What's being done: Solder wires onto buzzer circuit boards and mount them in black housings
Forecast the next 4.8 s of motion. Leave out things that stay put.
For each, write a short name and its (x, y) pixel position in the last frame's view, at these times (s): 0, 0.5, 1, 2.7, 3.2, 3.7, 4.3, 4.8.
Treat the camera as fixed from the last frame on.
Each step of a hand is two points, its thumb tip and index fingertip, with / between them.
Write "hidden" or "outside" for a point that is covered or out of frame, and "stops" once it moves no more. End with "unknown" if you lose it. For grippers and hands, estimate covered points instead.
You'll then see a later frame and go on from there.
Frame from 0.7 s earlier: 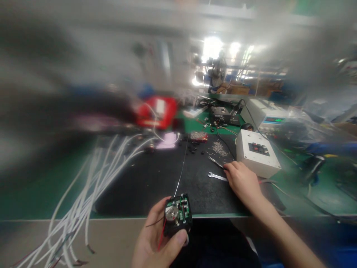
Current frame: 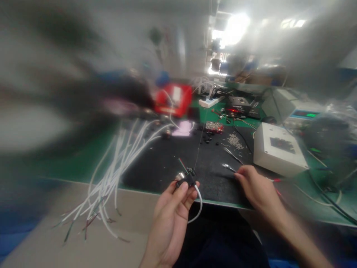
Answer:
black housing with buzzer circuit board and white cable: (186, 179) (188, 182) (183, 182) hidden (230, 217) (225, 217) (222, 214) (210, 193)
silver open-end wrench: (233, 170) (213, 192) (212, 208) (278, 208) (302, 224) (252, 208) (246, 203) (247, 174)
left hand: (188, 184)/(185, 179) (190, 186)/(183, 175) (194, 189)/(173, 181) unknown
right hand: (237, 176)/(238, 177) (231, 204)/(223, 200) (214, 221)/(209, 211) (254, 214)/(242, 196) (281, 177)/(279, 203) (244, 165)/(244, 185) (241, 166)/(240, 184) (254, 169)/(252, 179)

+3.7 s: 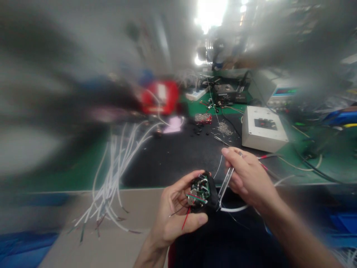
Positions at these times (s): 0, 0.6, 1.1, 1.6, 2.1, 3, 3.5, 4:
black housing with buzzer circuit board and white cable: (202, 191) (200, 189) (194, 177) (191, 169) (188, 162) (191, 178) stops
silver open-end wrench: (227, 181) (224, 179) (226, 155) (233, 157) (230, 158) stops
thin silver solder wire: (221, 153) (221, 153) (221, 153) (221, 153) (221, 153) (221, 153) (216, 162) (214, 158)
left hand: (206, 221)/(202, 173) (200, 216)/(201, 172) unknown
right hand: (224, 148)/(227, 165) (222, 149)/(224, 165) (233, 150)/(235, 160) (238, 160)/(240, 159) (226, 169)/(227, 162) (204, 194)/(203, 170) (223, 204)/(219, 199) (230, 196)/(222, 207)

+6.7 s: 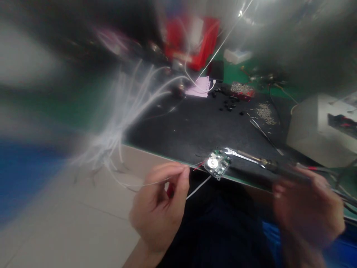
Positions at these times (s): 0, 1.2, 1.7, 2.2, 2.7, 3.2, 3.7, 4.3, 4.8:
black-handled soldering iron: (284, 171) hidden hidden hidden (265, 174) (269, 173) (279, 162) (276, 164) (271, 166)
thin silver solder wire: (162, 179) (168, 174) (167, 176) (175, 184) (176, 184) (167, 173) (164, 148) stops
left hand: (183, 173)/(182, 170) (187, 171)/(187, 167) (184, 173)/(182, 170) (187, 182)/(188, 179) (188, 182)/(188, 179) (174, 171)/(169, 169) (180, 173)/(176, 169) (204, 170)/(207, 163) (202, 171)/(208, 165)

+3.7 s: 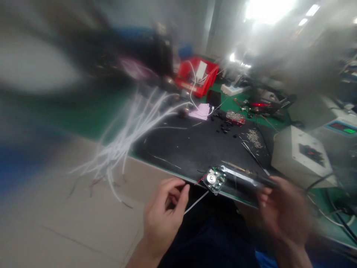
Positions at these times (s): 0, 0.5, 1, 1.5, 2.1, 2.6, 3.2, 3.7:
black-handled soldering iron: (264, 181) (262, 183) (259, 184) (257, 188) (254, 189) stops
left hand: (181, 188)/(177, 183) (202, 186)/(207, 179) (201, 187)/(207, 181) (198, 193)/(206, 185) (199, 193)/(208, 186) stops
right hand: (281, 185)/(273, 180) (277, 187)/(270, 184) (275, 191)/(267, 185) (279, 192)/(270, 186) (284, 199)/(272, 191) (274, 193)/(268, 190) (282, 204)/(274, 195) (283, 199)/(276, 193)

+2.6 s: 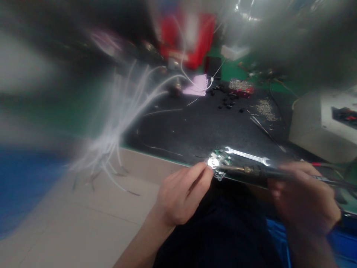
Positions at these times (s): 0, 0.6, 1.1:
right hand: (296, 174)/(286, 171) (309, 189)/(297, 178) (309, 181)/(299, 175)

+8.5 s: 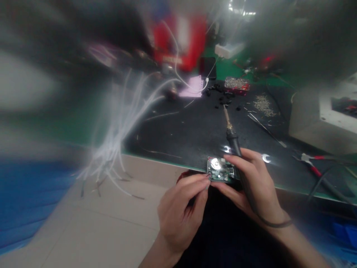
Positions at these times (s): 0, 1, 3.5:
left hand: (202, 189)/(209, 183) (204, 172)/(202, 166) (204, 173)/(211, 170)

